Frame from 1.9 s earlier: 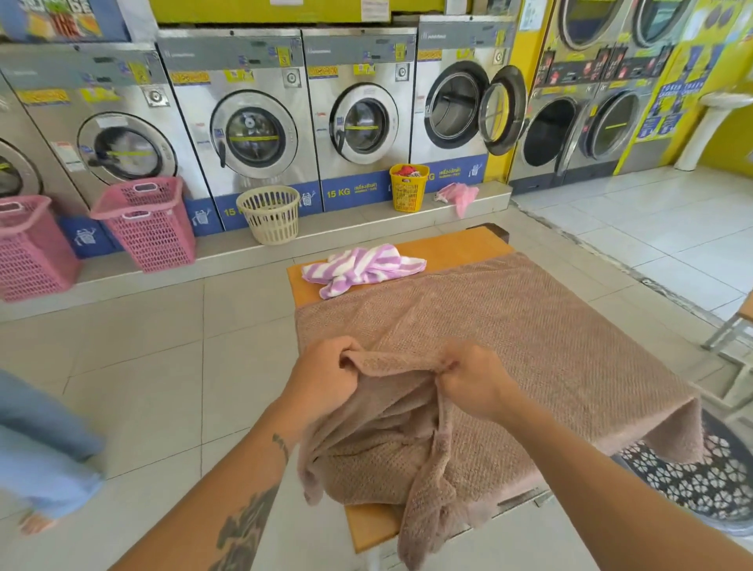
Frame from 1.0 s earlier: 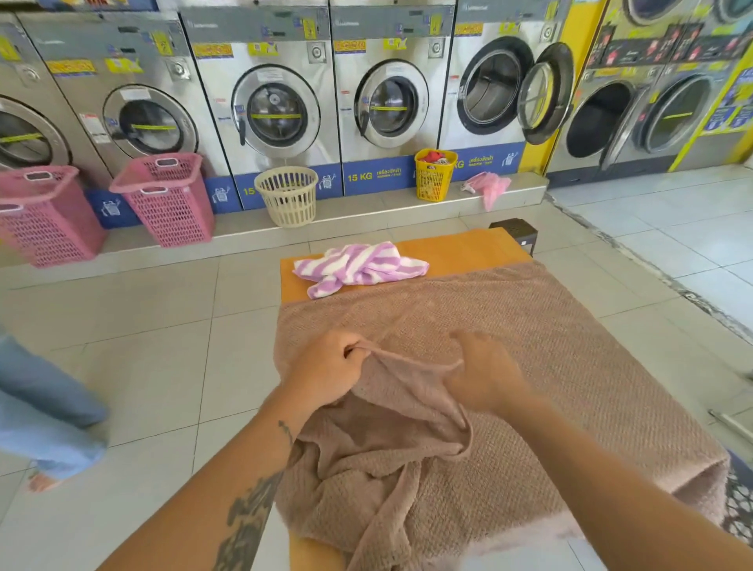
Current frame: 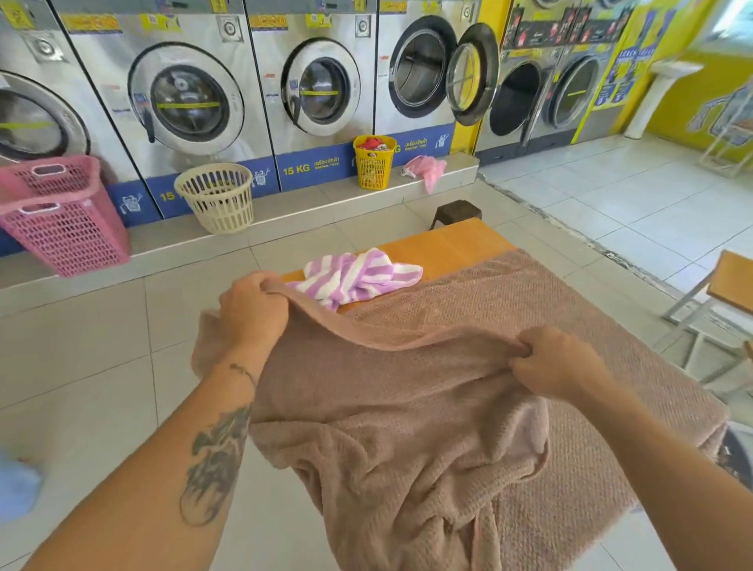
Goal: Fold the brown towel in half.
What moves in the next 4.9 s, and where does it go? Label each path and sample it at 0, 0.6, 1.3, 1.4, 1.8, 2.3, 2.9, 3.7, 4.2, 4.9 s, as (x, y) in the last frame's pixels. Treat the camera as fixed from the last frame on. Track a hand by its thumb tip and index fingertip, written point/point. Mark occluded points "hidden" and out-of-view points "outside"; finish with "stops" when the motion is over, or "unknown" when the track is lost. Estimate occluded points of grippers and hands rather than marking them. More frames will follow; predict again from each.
brown towel: (453, 418) (511, 406) (600, 399) (596, 391) (556, 381) (567, 364) (544, 378) (542, 386) (542, 386) (522, 368)
left hand: (265, 288)/(283, 285) (522, 220)/(518, 218) (648, 221)/(662, 225) (648, 219)/(662, 228) (604, 231)/(604, 239) (613, 228)/(611, 222) (586, 282)/(597, 286) (473, 422)/(493, 421) (451, 424)/(471, 425) (397, 354)/(415, 354)
right hand: (522, 363)/(528, 372) (631, 348)/(657, 367) outside outside (707, 311)/(701, 318) (732, 320)/(724, 326) (675, 348)/(655, 344) (633, 461)/(598, 440) (595, 533)/(577, 531) (480, 464)/(470, 457)

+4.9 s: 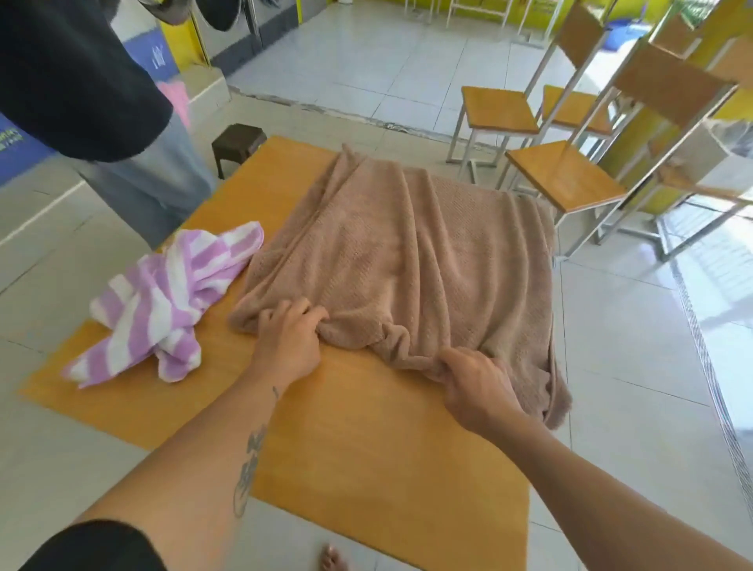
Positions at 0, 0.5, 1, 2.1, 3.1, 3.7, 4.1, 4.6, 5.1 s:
brown towel: (412, 265) (385, 285) (393, 286) (402, 287) (394, 287) (395, 289) (400, 293) (434, 295) (459, 300)
purple and white striped towel: (168, 298) (168, 298) (168, 298) (211, 266) (173, 289) stops
left hand: (304, 335)/(321, 320) (231, 365)/(238, 354) (243, 443)/(261, 409) (161, 298)/(185, 239) (294, 336)/(321, 328) (483, 462)/(504, 462) (555, 508)/(546, 502) (628, 459)/(616, 469) (648, 462)/(650, 469)
right hand: (451, 377)/(441, 378) (386, 414)/(376, 403) (408, 472)/(389, 430) (214, 352)/(232, 310) (411, 409)/(403, 381) (555, 505)/(556, 461) (579, 459)/(572, 469) (621, 430)/(622, 442) (643, 470)/(635, 444)

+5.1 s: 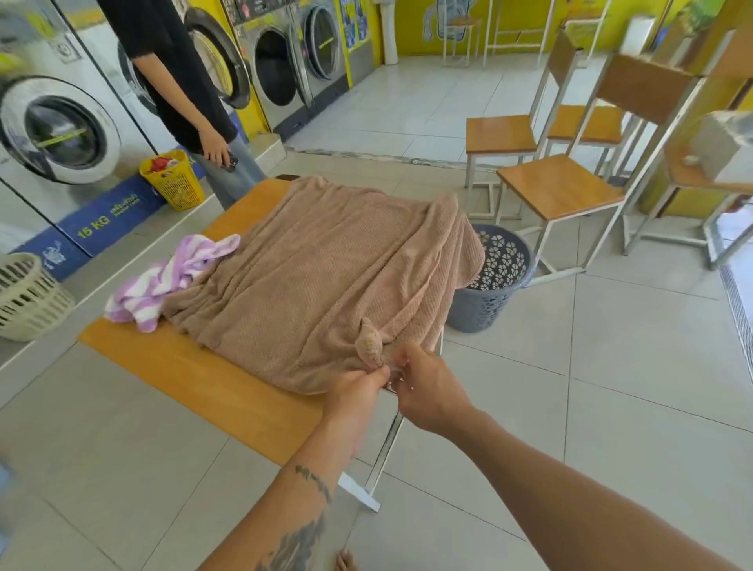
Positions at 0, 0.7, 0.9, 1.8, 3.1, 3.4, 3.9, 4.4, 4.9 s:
brown towel: (329, 277) (332, 284) (321, 285) (284, 281) (254, 302) (242, 312) (246, 319) (275, 318) (285, 314)
left hand: (388, 370)/(392, 376) (357, 393)/(365, 383) (324, 389)/(336, 389) (220, 364)/(242, 328) (175, 389)/(195, 387) (160, 390)/(173, 386) (214, 383)/(228, 375) (309, 415)/(315, 369) (350, 337)/(352, 324)
right hand: (399, 382)/(397, 364) (470, 409)/(452, 416) (430, 418)/(428, 423) (360, 415)/(358, 419) (338, 434)/(342, 423) (332, 451)/(340, 438) (367, 484)/(372, 478) (380, 436)/(373, 440) (400, 339)/(401, 331)

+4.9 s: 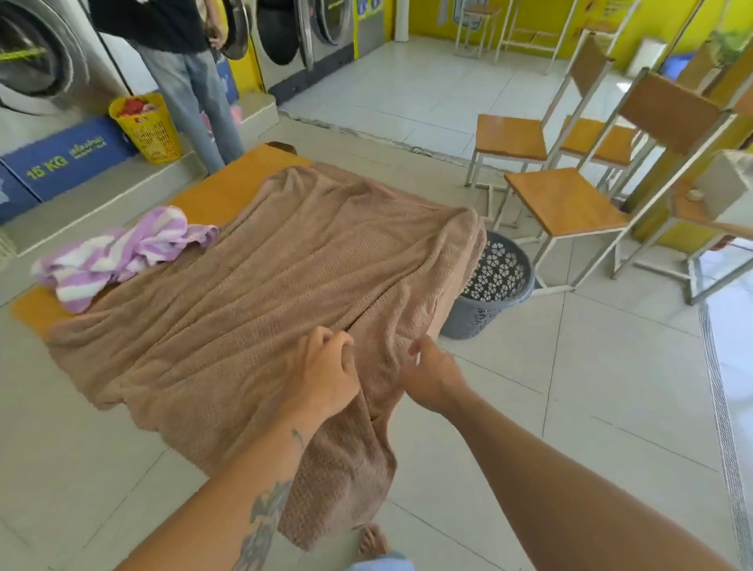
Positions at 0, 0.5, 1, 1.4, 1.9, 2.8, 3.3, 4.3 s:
brown towel: (277, 318) (294, 298) (347, 289) (389, 267) (353, 277) (416, 231) (396, 247) (325, 234)
left hand: (351, 355)/(354, 338) (389, 327)/(394, 329) (451, 329)/(435, 314) (481, 273)/(480, 274) (465, 254)/(469, 252) (489, 225)/(482, 218) (481, 222)/(479, 219) (299, 170)/(306, 165)
right hand: (411, 364)/(411, 353) (459, 333)/(452, 338) (464, 269)/(461, 265) (497, 226)/(493, 220) (482, 222)/(478, 215) (493, 183)/(485, 187) (495, 208)/(497, 208) (333, 161)/(327, 166)

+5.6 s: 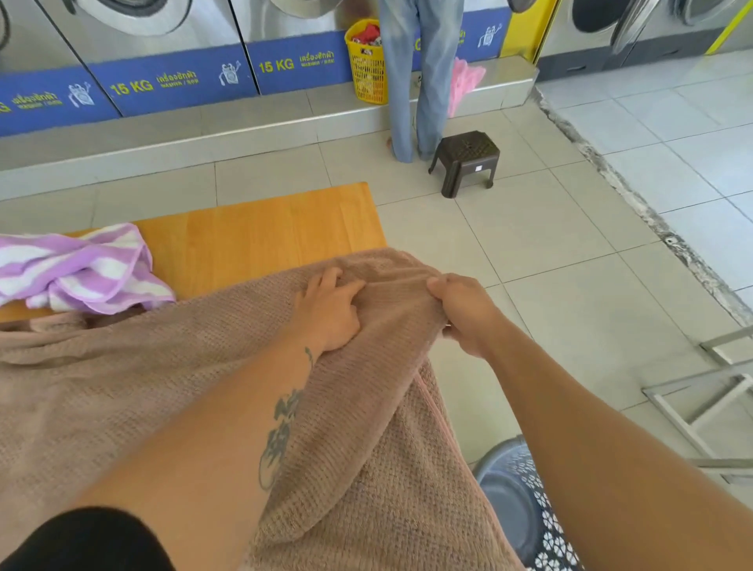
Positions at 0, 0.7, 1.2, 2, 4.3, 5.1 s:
brown towel: (306, 424) (301, 438) (312, 435) (223, 514) (156, 511) (166, 436)
left hand: (353, 304)/(363, 279) (359, 313)/(361, 317) (387, 347)/(391, 323) (321, 528)/(321, 485) outside outside
right hand: (425, 292)/(418, 299) (449, 367)/(452, 367) (448, 393)/(445, 392) (511, 501)/(517, 468) (187, 415)/(191, 376) (176, 310)/(183, 298)

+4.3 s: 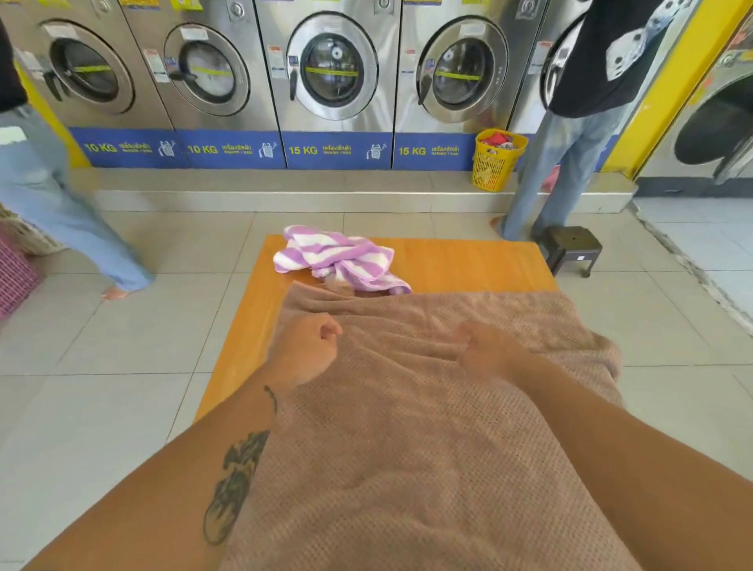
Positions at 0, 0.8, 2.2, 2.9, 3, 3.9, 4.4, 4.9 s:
brown towel: (424, 424) (401, 385) (415, 406) (437, 458) (429, 459) (364, 489) (367, 477) (465, 497)
left hand: (329, 331)/(343, 332) (283, 283)/(283, 290) (319, 338)/(312, 316) (255, 446)/(262, 411) (242, 438)/(257, 405) (284, 469)/(297, 435) (522, 540)/(545, 539) outside/(681, 563)
right hand: (466, 358)/(456, 337) (417, 299)/(418, 292) (424, 347)/(427, 320) (336, 506)/(341, 445) (322, 497)/(331, 438) (430, 534)/(442, 477) outside outside

